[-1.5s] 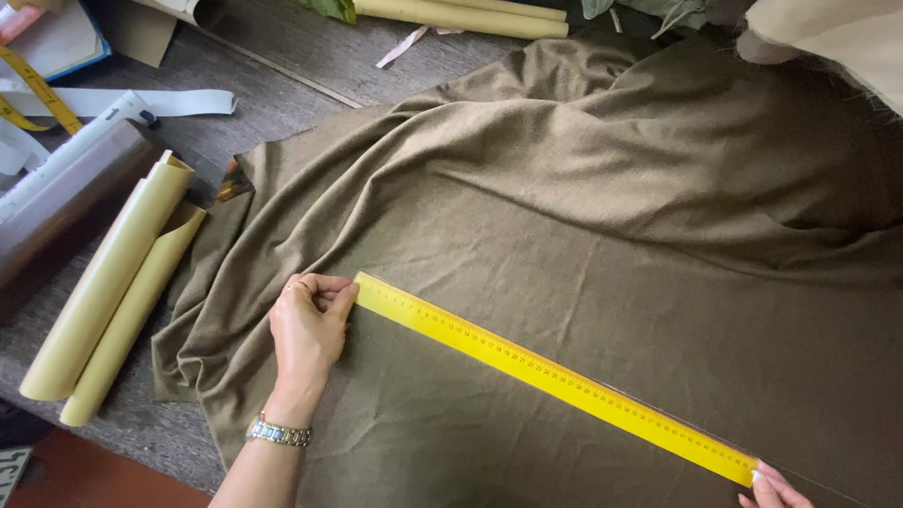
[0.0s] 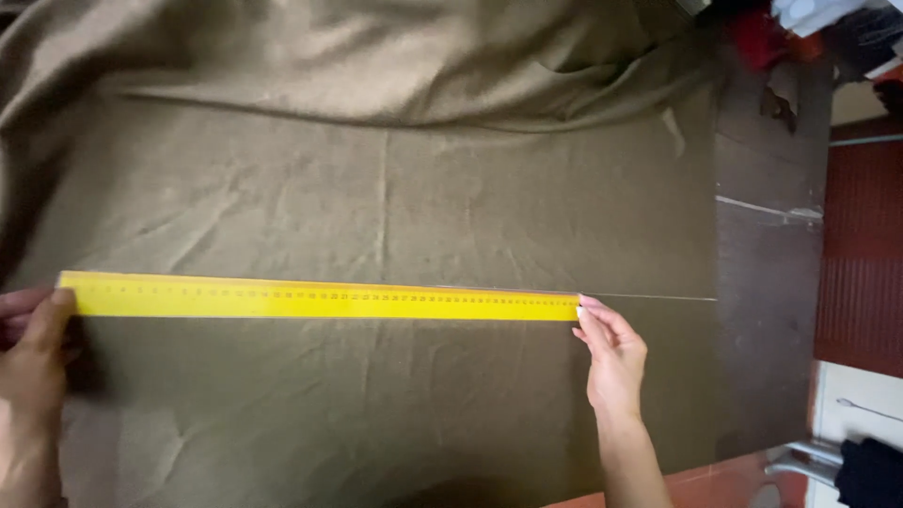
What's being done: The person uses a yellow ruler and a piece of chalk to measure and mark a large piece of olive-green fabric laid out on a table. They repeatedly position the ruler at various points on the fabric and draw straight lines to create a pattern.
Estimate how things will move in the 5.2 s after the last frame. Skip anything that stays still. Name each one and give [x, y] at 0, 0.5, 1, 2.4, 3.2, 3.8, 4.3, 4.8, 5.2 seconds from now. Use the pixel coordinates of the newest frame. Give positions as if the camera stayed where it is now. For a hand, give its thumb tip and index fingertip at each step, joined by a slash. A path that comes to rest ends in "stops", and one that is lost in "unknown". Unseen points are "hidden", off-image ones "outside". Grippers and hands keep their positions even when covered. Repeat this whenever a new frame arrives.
yellow ruler: [339, 301] [329, 302] [330, 300] [331, 299] [298, 326] [278, 322] [243, 321] [235, 320] [234, 320]
small white chalk piece: [580, 310] [581, 310] [581, 310] [583, 312] [115, 264] [90, 250] stops
left hand: [62, 293]/[56, 292] [57, 295]/[69, 287] [53, 295]/[65, 285] [57, 292]/[72, 287] [115, 338]/[105, 323] [190, 350]/[110, 309] [168, 351]/[98, 309] [163, 349]/[94, 308] [160, 348]/[95, 305]
right hand: [584, 316]/[586, 310] [584, 312]/[584, 309] [584, 312]/[584, 307] [586, 314]/[585, 311] [123, 263]/[129, 266] [87, 252]/[106, 258] [97, 255]/[112, 263] [87, 256]/[105, 263] [94, 254]/[111, 260]

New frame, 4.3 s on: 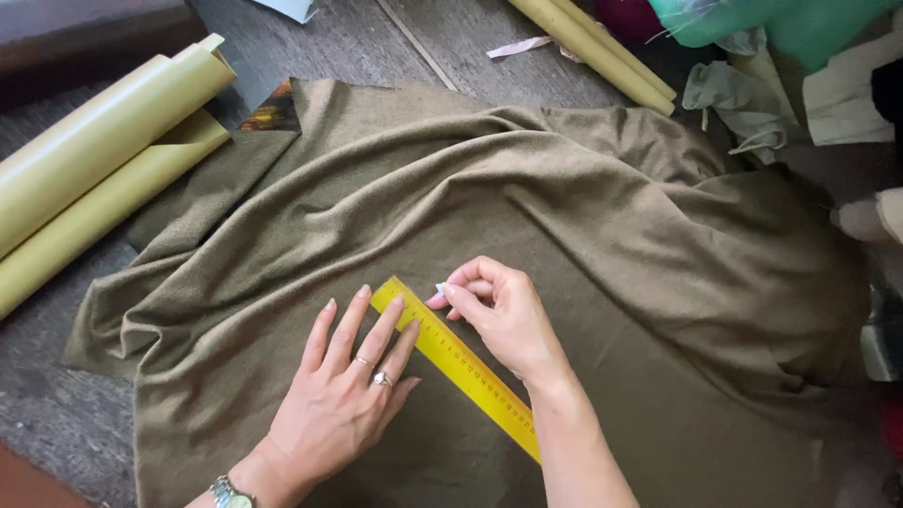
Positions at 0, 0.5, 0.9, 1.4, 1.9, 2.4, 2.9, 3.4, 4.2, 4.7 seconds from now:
yellow ruler: [508, 409] [506, 406] [507, 405] [507, 406] [492, 403] [508, 414] [514, 415] [506, 409] [512, 411] outside
small white chalk piece: [442, 288] [441, 285] [443, 284] [444, 285] [399, 277] [427, 304] [552, 405] [500, 373] outside outside
left hand: [420, 381]/[419, 325] [419, 378]/[418, 322] [420, 376]/[421, 321] [420, 377]/[421, 321] [430, 414]/[429, 333] [427, 399]/[460, 360] [425, 435]/[463, 358] [521, 485]/[555, 454] [487, 412]/[486, 403] [528, 491]/[520, 469]
right hand: [444, 288]/[446, 298] [441, 286]/[445, 297] [444, 286]/[448, 296] [443, 286]/[447, 296] [403, 277]/[407, 287] [440, 307]/[439, 314] [559, 406]/[561, 414] [519, 379]/[517, 383] outside outside

